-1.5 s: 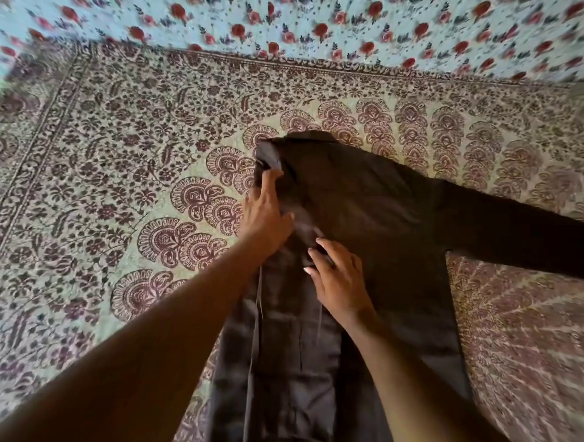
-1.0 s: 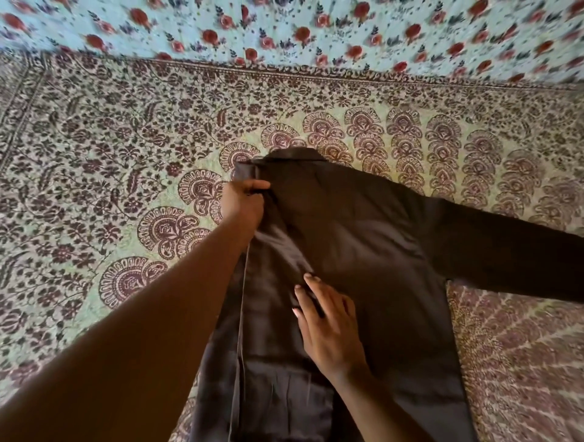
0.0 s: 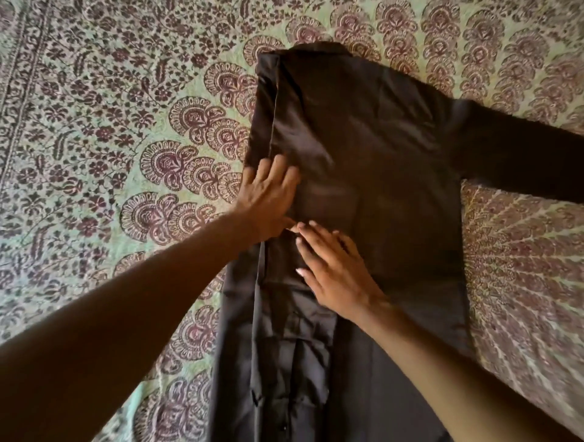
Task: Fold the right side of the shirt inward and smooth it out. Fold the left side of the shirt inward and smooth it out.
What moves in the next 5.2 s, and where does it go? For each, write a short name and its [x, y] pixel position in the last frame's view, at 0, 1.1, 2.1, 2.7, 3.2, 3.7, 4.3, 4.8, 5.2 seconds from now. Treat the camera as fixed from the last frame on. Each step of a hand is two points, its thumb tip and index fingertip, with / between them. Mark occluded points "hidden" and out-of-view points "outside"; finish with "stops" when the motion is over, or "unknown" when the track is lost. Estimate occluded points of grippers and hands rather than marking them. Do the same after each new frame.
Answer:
dark brown long-sleeved shirt: [351, 237] [355, 225] [351, 233] [344, 247] [355, 249] [355, 244] [320, 234] [264, 211] [264, 211]
left hand: [295, 228]/[292, 176] [261, 342]/[281, 252] [256, 365]/[279, 266] [258, 367]/[263, 260] [254, 359]/[265, 258] [251, 357]/[261, 251] [265, 356]/[268, 254] [485, 271]/[496, 231] outside/[561, 231]
right hand: [302, 268]/[302, 238] [284, 391]/[280, 321] [289, 440]/[278, 366] [320, 255]/[323, 204] [289, 207]/[274, 165] [302, 257]/[298, 207] [332, 327]/[338, 269] [570, 250]/[568, 249] outside

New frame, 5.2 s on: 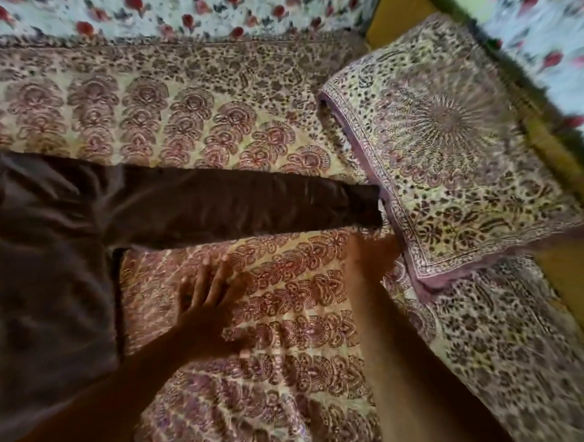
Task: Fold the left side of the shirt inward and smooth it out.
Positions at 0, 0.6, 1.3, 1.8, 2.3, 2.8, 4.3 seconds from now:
dark brown long-sleeved shirt: [32, 310] [9, 309] outside outside outside outside outside
left hand: [260, 339]/[243, 271] [266, 344]/[249, 261] [21, 310]/[31, 254] outside outside outside outside
right hand: [350, 229]/[385, 237] [325, 209]/[330, 206] outside/[24, 374] outside/[38, 227] outside outside/[8, 266] outside

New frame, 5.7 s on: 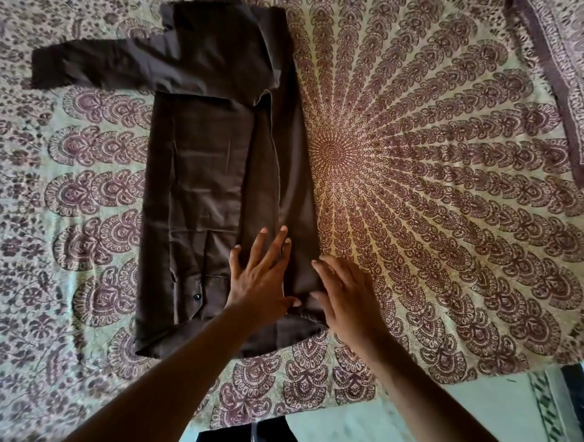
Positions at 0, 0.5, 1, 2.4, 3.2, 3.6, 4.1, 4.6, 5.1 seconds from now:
dark brown long-sleeved shirt: [230, 164] [223, 169] [226, 165] [227, 171] [232, 158] [235, 153] [231, 136] stops
left hand: [303, 302]/[288, 237] [288, 319]/[293, 263] [295, 305]/[298, 271] [304, 223]/[281, 154] [296, 217]/[281, 167] [238, 47]/[238, 29] [197, 39]/[193, 32] [277, 93]/[249, 52] [276, 111]/[244, 50]
right hand: [314, 291]/[317, 262] [306, 223]/[292, 191] [287, 187]/[277, 155] [285, 146]/[271, 123] [271, 66]/[277, 45] [271, 68]/[276, 46] [272, 66]/[276, 42] [272, 64]/[275, 43] [262, 39]/[268, 14]

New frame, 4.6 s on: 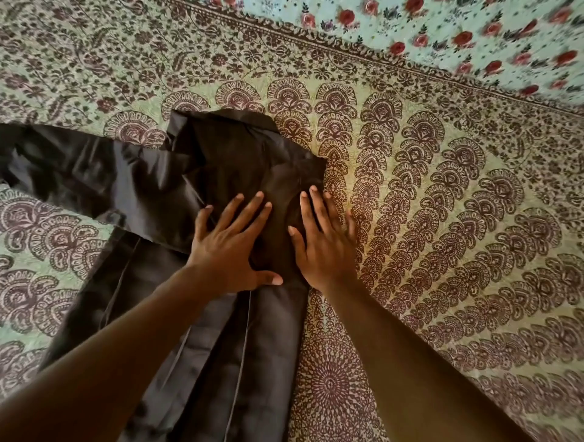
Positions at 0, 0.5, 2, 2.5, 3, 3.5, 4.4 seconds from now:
dark brown long-sleeved shirt: [203, 324] [201, 334] [179, 370] [163, 391] [156, 400] [158, 411] [201, 347]
left hand: [287, 279]/[270, 203] [277, 302]/[263, 203] outside/[253, 394] outside/[250, 426] outside/[239, 418] outside/[238, 421] [61, 205]/[35, 189]
right hand: [296, 226]/[309, 196] [291, 193]/[311, 160] outside outside outside outside [185, 236]/[204, 210]

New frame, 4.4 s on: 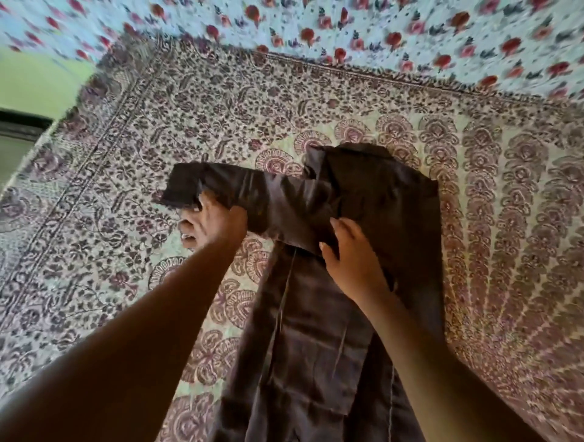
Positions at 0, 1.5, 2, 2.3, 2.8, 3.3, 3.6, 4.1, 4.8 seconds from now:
dark brown long-sleeved shirt: [347, 333] [365, 414] [333, 398] [332, 394] [329, 391] [331, 391] [330, 380] [332, 371] [340, 323]
left hand: [237, 216]/[214, 204] outside/[437, 379] outside outside outside outside outside [367, 333]/[351, 308] [373, 241]/[366, 240]
right hand: [325, 240]/[334, 219] [513, 354]/[512, 331] outside/[420, 418] outside/[406, 428] outside outside outside [412, 382]/[428, 359] [396, 252]/[404, 244]

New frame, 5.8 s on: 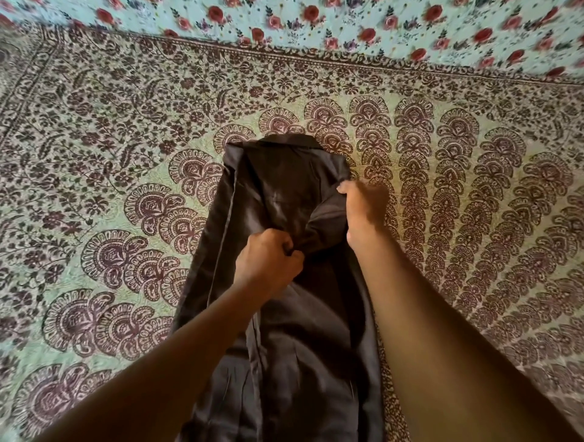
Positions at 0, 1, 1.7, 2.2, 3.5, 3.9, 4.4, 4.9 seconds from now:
dark brown long-sleeved shirt: [278, 324] [270, 317] [265, 323] [271, 337] [273, 328] [271, 332] [273, 352] [273, 380]
left hand: [295, 252]/[290, 258] [283, 257]/[277, 261] [293, 235]/[281, 236] [293, 247]/[289, 245] [313, 207]/[315, 209] [311, 232]/[321, 202] [280, 265]/[281, 244] [277, 407]/[254, 371]
right hand: [337, 191]/[347, 198] [335, 168]/[334, 185] [349, 275]/[356, 264] [355, 315]/[382, 314] [334, 283]/[345, 259] [339, 292]/[337, 269] [327, 307]/[339, 290] [327, 435]/[349, 402]

